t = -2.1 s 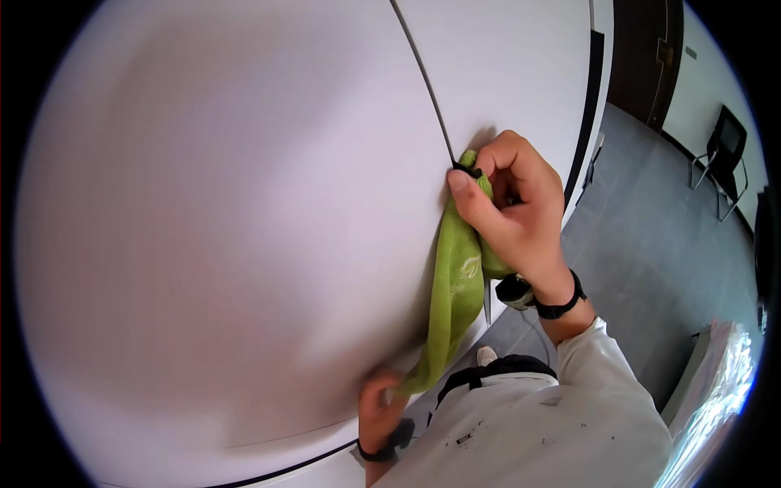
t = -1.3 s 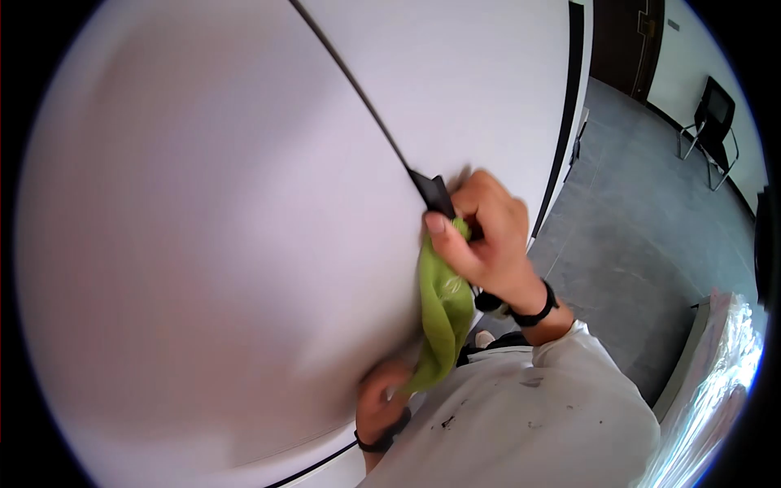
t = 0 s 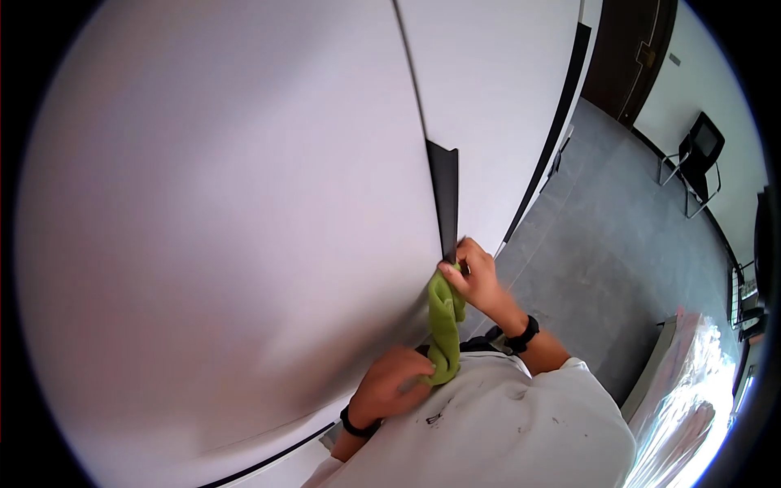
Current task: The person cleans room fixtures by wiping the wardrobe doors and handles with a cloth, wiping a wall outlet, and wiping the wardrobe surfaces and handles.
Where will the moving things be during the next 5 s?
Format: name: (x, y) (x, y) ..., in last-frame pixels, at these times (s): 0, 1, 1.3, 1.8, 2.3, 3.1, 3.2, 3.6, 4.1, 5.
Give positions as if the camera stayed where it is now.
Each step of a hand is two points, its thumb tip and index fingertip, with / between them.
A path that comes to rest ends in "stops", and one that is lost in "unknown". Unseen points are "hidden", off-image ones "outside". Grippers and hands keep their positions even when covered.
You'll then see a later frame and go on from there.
green cleaning cloth: (444, 323) (433, 325) (421, 317) (439, 322) (465, 316) (522, 304) (526, 302) (571, 285) (566, 244) (601, 232)
white wardrobe door with black handle: (500, 140) (500, 140) (503, 126) (533, 117) (547, 105) (534, 138) (539, 140) (578, 135) (627, 133) (669, 125)
left hand: (428, 384)/(430, 371) (410, 377)/(411, 365) (391, 396)/(389, 388) (394, 404)/(385, 393) (406, 374)/(399, 364) (497, 256)/(495, 234) (498, 254)/(496, 234) (524, 249)/(515, 210) (565, 267)/(561, 214) (600, 229)/(592, 174)
right hand: (438, 265)/(455, 261) (440, 278)/(455, 275) (429, 222)/(448, 225) (457, 217)/(472, 220) (488, 241)/(505, 244) (524, 286)/(544, 278) (530, 292)/(536, 279) (625, 254)/(631, 254) (615, 275)/(601, 236) (614, 291)/(664, 256)

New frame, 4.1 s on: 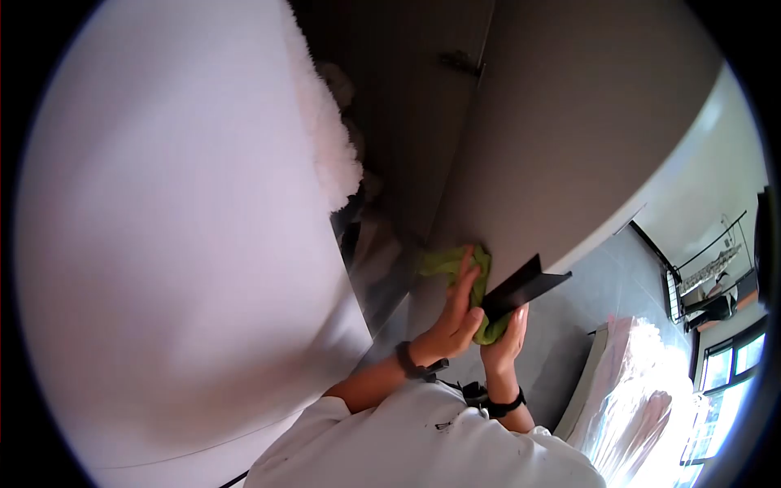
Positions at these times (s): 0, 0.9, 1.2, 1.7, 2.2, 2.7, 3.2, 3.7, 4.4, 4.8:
green cleaning cloth: (477, 287) (509, 274) (501, 283) (512, 285) (505, 291) (483, 281) (401, 307) (346, 345) (291, 403) (223, 481)
white wardrobe door with black handle: (537, 183) (579, 173) (579, 177) (588, 183) (585, 191) (573, 185) (515, 126) (412, 125) (403, 216) (403, 216)
left hand: (476, 307)/(472, 261) (507, 272)/(500, 223) (503, 275)/(496, 236) (512, 284)/(501, 247) (504, 295)/(499, 261) (494, 340)/(505, 325) (433, 366)/(438, 356) (352, 412)/(327, 409) (326, 464)/(319, 471) outside
right hand: (526, 309)/(511, 275) (524, 324)/(574, 286) (512, 324)/(548, 288) (516, 309)/(557, 292) (509, 310)/(554, 293) (530, 300)/(546, 286) (499, 280)/(493, 237) (342, 297)/(349, 241) (264, 344)/(235, 352) (184, 475)/outside

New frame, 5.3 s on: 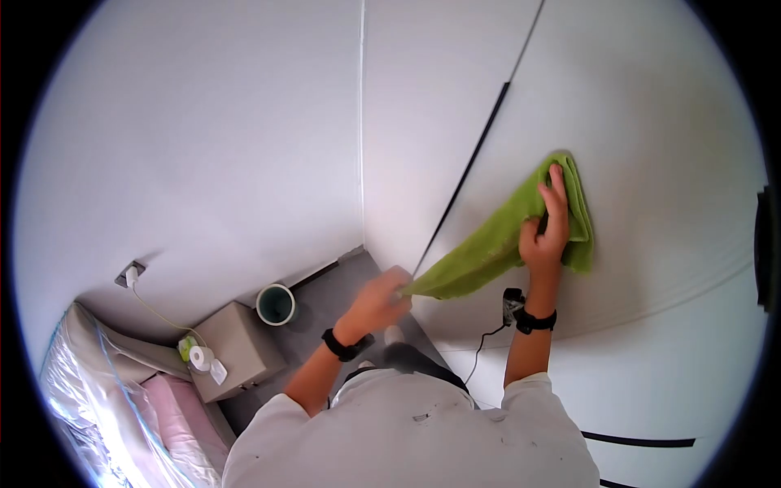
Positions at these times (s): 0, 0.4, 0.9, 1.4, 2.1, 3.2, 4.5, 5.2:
green cleaning cloth: (512, 232) (497, 182) (553, 207) (533, 189) (475, 84) (471, 92) (478, 110) (475, 98)
left hand: (405, 299)/(411, 290) (405, 223)/(409, 213) (479, 171)/(484, 156) (473, 143)/(482, 132) (436, 93)/(437, 65) (430, 73)/(429, 40) (432, 79)/(440, 55) (413, 63)/(423, 36)
right hand: (546, 213)/(542, 183) (509, 159)/(539, 153) (580, 215)/(608, 199) (563, 238)/(588, 219) (494, 110)/(546, 95) (525, 147)/(528, 127) (540, 167)/(542, 149) (518, 150)/(518, 130)

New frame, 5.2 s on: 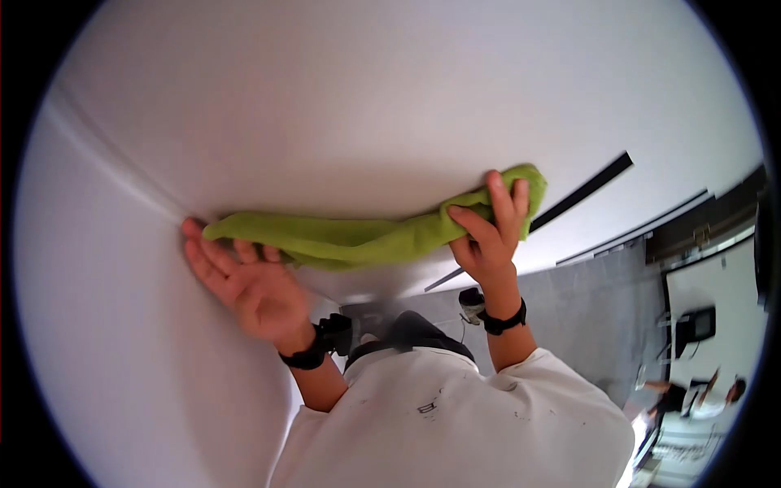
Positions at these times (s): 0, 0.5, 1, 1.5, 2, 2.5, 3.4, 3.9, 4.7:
green cleaning cloth: (384, 238) (395, 231) (385, 258) (394, 300) (390, 298) (593, 254) (664, 277) (685, 243) (699, 219)
left hand: (250, 292)/(187, 236) (261, 248)/(229, 232) (187, 238)/(170, 237) (189, 239)/(214, 241) (191, 242)/(213, 238) (561, 200)/(549, 200) (662, 253)/(661, 251) (687, 227)/(685, 226) (695, 222)/(700, 212)
right hand: (462, 217)/(454, 206) (470, 214)/(468, 211) (458, 247)/(453, 243) (472, 319)/(472, 317) (476, 321)/(472, 316) (607, 268)/(620, 259) (665, 299)/(671, 290) (687, 259)/(691, 252) (700, 224)/(703, 223)

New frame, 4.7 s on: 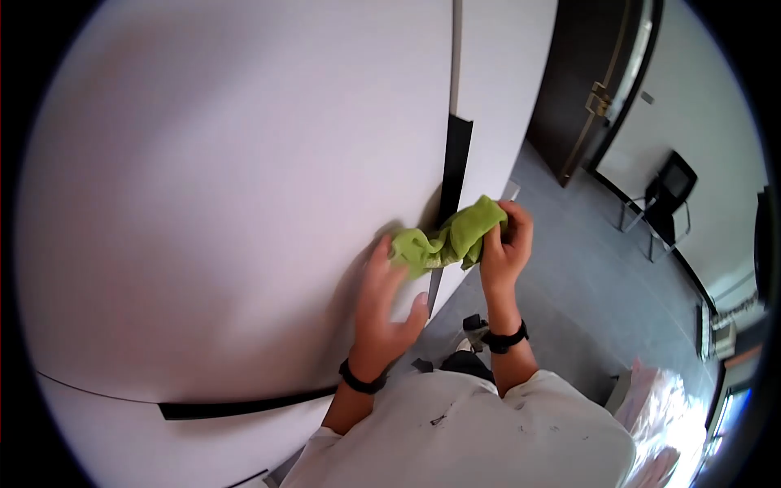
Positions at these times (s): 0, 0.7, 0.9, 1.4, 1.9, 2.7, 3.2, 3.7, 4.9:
green cleaning cloth: (451, 238) (473, 264) (449, 271) (476, 240) (485, 215) (475, 206) (484, 201) (488, 244) (302, 465)
left hand: (417, 290)/(404, 256) (460, 276)/(418, 272) (439, 284)/(413, 283) (462, 304)/(444, 286) (445, 263)/(467, 248) (427, 232)/(423, 253) (428, 244)/(421, 248) (450, 249)/(430, 251) (303, 486)/(290, 481)
right hand: (491, 217)/(499, 204) (490, 235)/(491, 206) (460, 246)/(456, 226) (503, 195)/(508, 189) (513, 182)/(519, 175) (504, 171)/(517, 163) (523, 162)/(531, 153) (505, 242)/(513, 207) (271, 422)/(279, 395)

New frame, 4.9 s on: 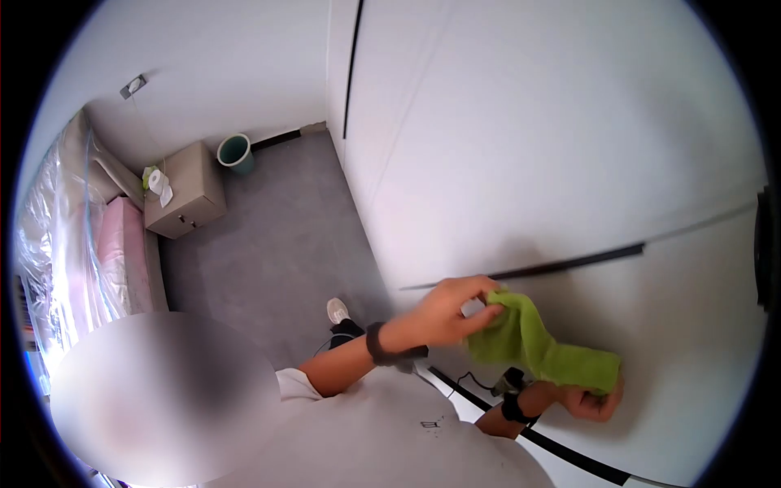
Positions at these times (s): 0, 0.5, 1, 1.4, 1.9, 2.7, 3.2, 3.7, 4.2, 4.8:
green cleaning cloth: (535, 345) (436, 204) (289, 66) (218, 78) (179, 89) (146, 93) (138, 91) (126, 84) (123, 92) (125, 92)
left hand: (499, 316)/(503, 300) (368, 197)/(374, 179) (253, 104)/(253, 95) (193, 114)/(186, 109) (160, 106)/(159, 102) (140, 112)/(137, 114) (125, 93)/(124, 96) stops
right hand: (602, 372)/(614, 392) (510, 203)/(529, 208) (323, 47)/(325, 37) (240, 56)/(240, 51) (194, 72)/(194, 71) (158, 74)/(157, 74) (155, 78)/(153, 79) (128, 74)/(127, 75) (116, 87)/(116, 89) (125, 83)/(130, 76)

